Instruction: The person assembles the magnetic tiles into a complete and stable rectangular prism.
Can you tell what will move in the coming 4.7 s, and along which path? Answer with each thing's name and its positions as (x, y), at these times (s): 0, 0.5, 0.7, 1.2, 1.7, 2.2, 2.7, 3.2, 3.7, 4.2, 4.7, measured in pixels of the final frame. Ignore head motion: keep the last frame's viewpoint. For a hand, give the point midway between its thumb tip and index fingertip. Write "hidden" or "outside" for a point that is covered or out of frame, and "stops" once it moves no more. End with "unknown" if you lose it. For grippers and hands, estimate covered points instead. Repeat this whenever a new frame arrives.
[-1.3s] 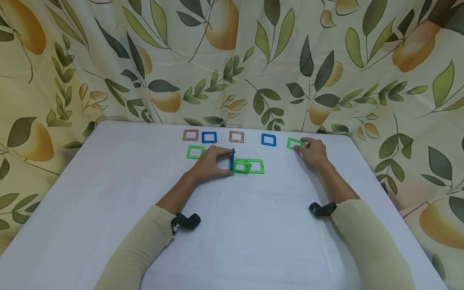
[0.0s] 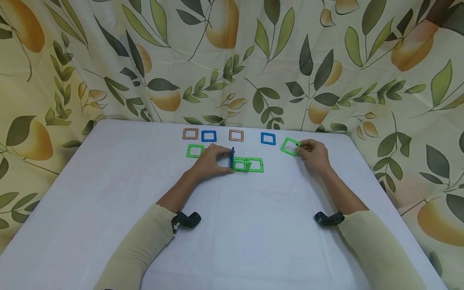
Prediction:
green square magnetic tile: (291, 147) (280, 152) (277, 155) (271, 160) (265, 164) (261, 165) stops
right hand: (306, 147) (296, 151) (291, 153) (286, 158) (279, 163) (276, 165) (273, 165) (266, 166) (264, 166) (260, 165) (260, 165)

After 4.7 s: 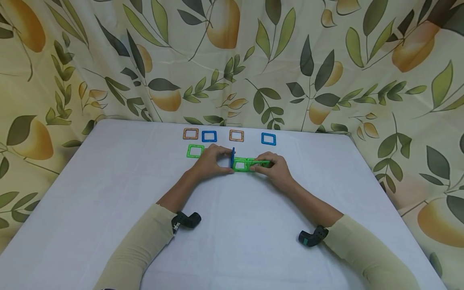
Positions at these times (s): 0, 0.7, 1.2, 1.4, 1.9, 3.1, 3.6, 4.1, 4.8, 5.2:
green and blue magnetic tile assembly: (246, 164) (246, 164) (243, 168) (239, 170) stops
green square magnetic tile: (260, 164) (257, 169) (246, 180) (234, 180) (230, 180) stops
right hand: (260, 165) (260, 166) (258, 178) (253, 185) (264, 168) (254, 161) (255, 160) (276, 145) (280, 141) (279, 142)

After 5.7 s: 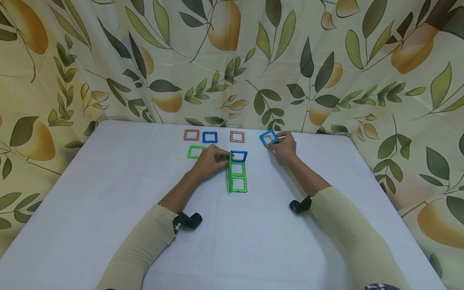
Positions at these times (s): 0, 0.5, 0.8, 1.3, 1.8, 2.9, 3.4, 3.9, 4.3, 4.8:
blue square magnetic tile: (269, 139) (271, 141) (269, 143) (270, 147) (267, 154) (251, 166) (248, 166) stops
right hand: (281, 141) (280, 145) (279, 147) (278, 151) (275, 158) (259, 172) stops

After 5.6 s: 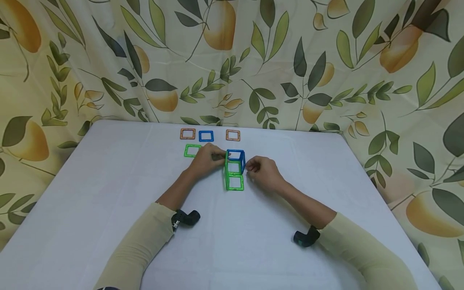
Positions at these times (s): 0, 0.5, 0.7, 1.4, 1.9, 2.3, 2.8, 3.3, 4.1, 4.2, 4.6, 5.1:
orange square magnetic tile: (233, 135) (233, 135) (233, 135) (233, 135) (233, 135) (233, 135) (233, 135) (237, 137) (242, 137) (243, 138) (245, 139) (250, 144)
right hand: (256, 170) (256, 157) (255, 153) (251, 142) (248, 138) (247, 135) (245, 136) (249, 138) (255, 142) (256, 141) (260, 143) (263, 149)

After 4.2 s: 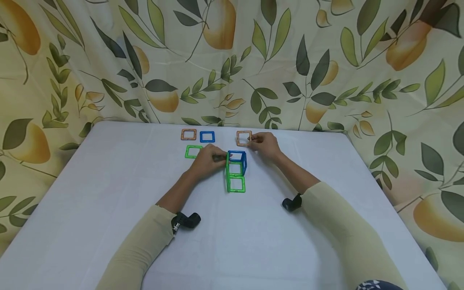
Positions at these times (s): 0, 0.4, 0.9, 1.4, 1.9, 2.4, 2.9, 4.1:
orange square magnetic tile: (244, 139) (247, 139) (252, 144) (256, 152) (259, 157) (257, 166) (255, 175) (247, 182)
right hand: (258, 142) (262, 143) (265, 150) (266, 159) (269, 165) (267, 176) (265, 186) (254, 192)

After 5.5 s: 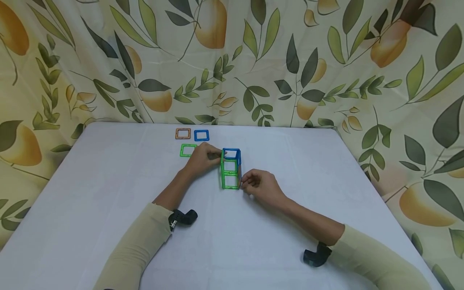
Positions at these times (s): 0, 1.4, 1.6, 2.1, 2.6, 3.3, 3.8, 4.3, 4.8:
green square magnetic tile: (223, 179) (220, 166) (224, 162) stops
blue square magnetic tile: (239, 160) (244, 172) (243, 175) stops
orange square magnetic tile: (241, 177) (227, 178) (224, 175) stops
green square magnetic tile: (188, 151) (188, 151) (188, 151) (188, 151) (188, 150) (190, 153) (195, 151) (204, 158) (209, 164)
left hand: (232, 156) (227, 148) (218, 143) (196, 149) (197, 151) (200, 154) (204, 152) (212, 160) (217, 166)
right hand: (252, 184) (261, 169) (262, 176) (257, 170) stops

